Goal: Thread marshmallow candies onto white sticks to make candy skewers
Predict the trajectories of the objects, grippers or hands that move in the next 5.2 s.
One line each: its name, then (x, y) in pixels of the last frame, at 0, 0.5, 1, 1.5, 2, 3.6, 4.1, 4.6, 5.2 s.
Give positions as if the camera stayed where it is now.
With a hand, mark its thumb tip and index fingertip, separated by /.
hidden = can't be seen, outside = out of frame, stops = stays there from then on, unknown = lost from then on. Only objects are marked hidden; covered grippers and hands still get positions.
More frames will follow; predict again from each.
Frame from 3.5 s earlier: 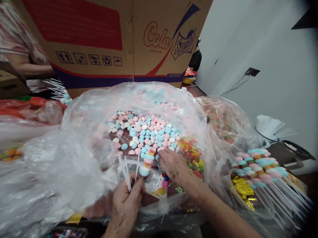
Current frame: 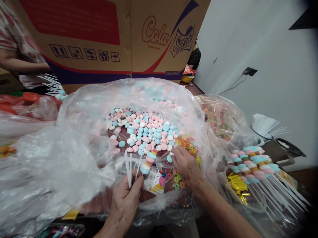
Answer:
marshmallow and gummy skewer: (149, 162) (149, 162) (150, 163) (159, 167) (159, 166) (217, 143) (255, 150) hidden hidden
bunch of white sticks: (129, 170) (130, 170) (131, 170) (145, 175) (144, 175) hidden hidden (130, 167) (135, 168)
white marshmallow: (172, 153) (170, 159) (168, 160) (172, 149) (171, 150) (222, 130) hidden hidden hidden
blue marshmallow: (169, 159) (168, 162) (168, 163) (170, 153) (168, 154) (221, 135) hidden hidden hidden
left hand: (143, 175)/(143, 177) (143, 175)/(143, 180) (144, 176)/(144, 180) (149, 181)/(153, 183) (149, 180)/(151, 189) unknown
right hand: (175, 154)/(171, 156) (175, 161)/(169, 159) (172, 163)/(168, 166) (173, 151)/(175, 149) (171, 152)/(170, 147) (215, 145)/(219, 129) (277, 156)/(265, 145) unknown

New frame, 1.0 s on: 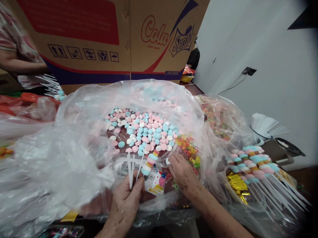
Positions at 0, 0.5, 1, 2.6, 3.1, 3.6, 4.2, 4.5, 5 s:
marshmallow and gummy skewer: (150, 163) (159, 167) (159, 166) (217, 143) (255, 150) hidden hidden hidden hidden
bunch of white sticks: (131, 171) (145, 175) (143, 176) hidden hidden (129, 167) (135, 169) stops
white marshmallow: (168, 161) (172, 149) (171, 150) (222, 130) hidden hidden hidden hidden hidden
blue marshmallow: (167, 163) (170, 153) (168, 154) (221, 135) hidden hidden hidden hidden hidden
left hand: (144, 177)/(144, 181) (149, 181)/(153, 183) (149, 181)/(150, 190) unknown
right hand: (172, 163)/(168, 166) (173, 152)/(175, 150) (170, 153)/(169, 147) (215, 145)/(218, 129) (276, 155)/(264, 145) unknown

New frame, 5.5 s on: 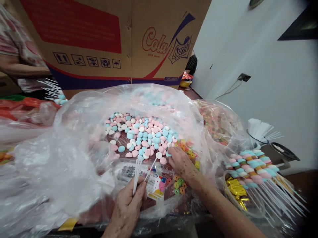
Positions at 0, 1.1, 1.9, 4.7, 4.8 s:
bunch of white sticks: (137, 177) (145, 176) (138, 175) (129, 172) (131, 174)
white marshmallow: hidden (164, 154) (145, 176) (143, 171) (144, 172)
blue marshmallow: (168, 155) (168, 151) (147, 173) (144, 168) (146, 169)
left hand: (147, 182)/(148, 186) (149, 183)/(151, 190) (146, 182)/(144, 197) (144, 178)/(143, 183) (145, 179)/(143, 182)
right hand: (172, 157)/(167, 157) (167, 154)/(166, 149) (151, 175)/(144, 166) (178, 151)/(173, 154) (190, 152)/(184, 155)

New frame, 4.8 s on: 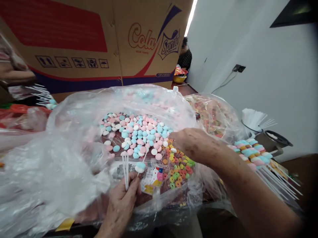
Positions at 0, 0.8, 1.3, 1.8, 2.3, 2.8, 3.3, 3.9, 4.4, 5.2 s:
bunch of white sticks: (126, 172) (130, 173) (128, 173) (129, 173) (129, 173) (129, 173) (129, 172) (128, 174) (128, 174) (139, 178)
white skewer stick: (142, 164) (144, 164) (143, 164) (142, 164) (143, 164) (143, 165) (143, 165) (143, 165) (143, 165) (153, 167)
white marshmallow: (139, 169) (141, 170) (139, 170) (140, 170) (140, 170) (140, 171) (141, 170) (141, 170) (141, 171) (148, 175)
blue marshmallow: (141, 166) (143, 167) (141, 166) (141, 166) (142, 166) (142, 167) (143, 166) (142, 166) (142, 167) (151, 172)
left hand: (139, 176)/(140, 179) (141, 178)/(142, 186) (139, 177)/(142, 185) (140, 178)/(141, 188) (141, 178)/(140, 190) (142, 178)/(141, 188) (141, 178)/(142, 183) (141, 179)/(141, 183) (141, 179)/(141, 185) (144, 183)/(148, 190)
right hand: (182, 146)/(177, 150) (159, 160)/(157, 161) (158, 155)/(154, 153) (158, 159)/(155, 162) (157, 160)/(153, 162) (173, 148)/(170, 151) (175, 159)/(174, 164) (177, 160)/(173, 162) (171, 164)/(172, 166) (161, 154)/(159, 153)

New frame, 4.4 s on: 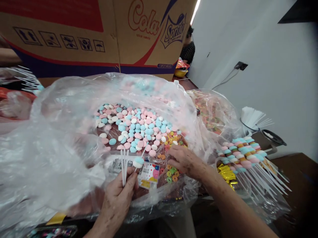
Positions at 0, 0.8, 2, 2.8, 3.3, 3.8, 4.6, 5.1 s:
bunch of white sticks: (124, 168) (136, 172) (137, 172) (137, 173) (137, 172) (125, 169) stops
white skewer stick: (140, 159) (150, 162) (151, 161) (151, 162) (147, 165) (140, 160) stops
white marshmallow: (138, 165) (145, 170) (145, 169) (146, 170) (144, 169) (136, 166) stops
blue marshmallow: (139, 161) (148, 166) (147, 165) (148, 166) (146, 167) (138, 162) stops
gummy ring candy: hidden (158, 148) (158, 149) (159, 150) (148, 162) hidden hidden hidden
left hand: (137, 174)/(137, 179) (141, 178)/(145, 185) (141, 177)/(147, 174) (142, 178)/(147, 180) (140, 176)/(144, 182) (135, 173)/(135, 184) stops
right hand: (168, 158)/(169, 161) (159, 149)/(157, 147) (162, 151)/(156, 147) (162, 152)/(162, 149) (153, 165)/(145, 158) (157, 147)/(153, 148) (156, 150)/(153, 151) (154, 154)/(149, 156)

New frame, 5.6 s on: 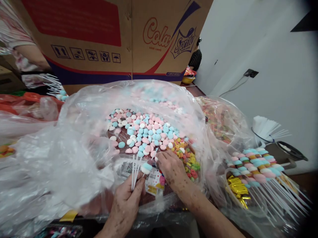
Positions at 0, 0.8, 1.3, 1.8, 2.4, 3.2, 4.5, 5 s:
bunch of white sticks: (135, 173) (145, 174) (144, 173) (144, 174) (138, 173) (135, 171) hidden (131, 171)
white skewer stick: (149, 165) (156, 165) (155, 165) (153, 164) (148, 167) (147, 165) hidden (146, 164)
pink marshmallow: (157, 160) (165, 151) (163, 151) (159, 153) (149, 162) (149, 161) hidden (148, 159)
white marshmallow: (157, 157) (168, 147) (166, 147) (161, 151) (151, 159) (151, 157) hidden (150, 155)
left hand: (144, 178)/(144, 192) (148, 179)/(154, 180) (148, 179)/(152, 184) (146, 179)/(150, 183) (144, 179)/(142, 193) (143, 177)/(143, 192) unknown
right hand: (159, 159)/(155, 160) (167, 149)/(167, 146) (165, 149)/(164, 145) (162, 154)/(158, 147) (154, 169)/(147, 155) (178, 159)/(176, 165) unknown

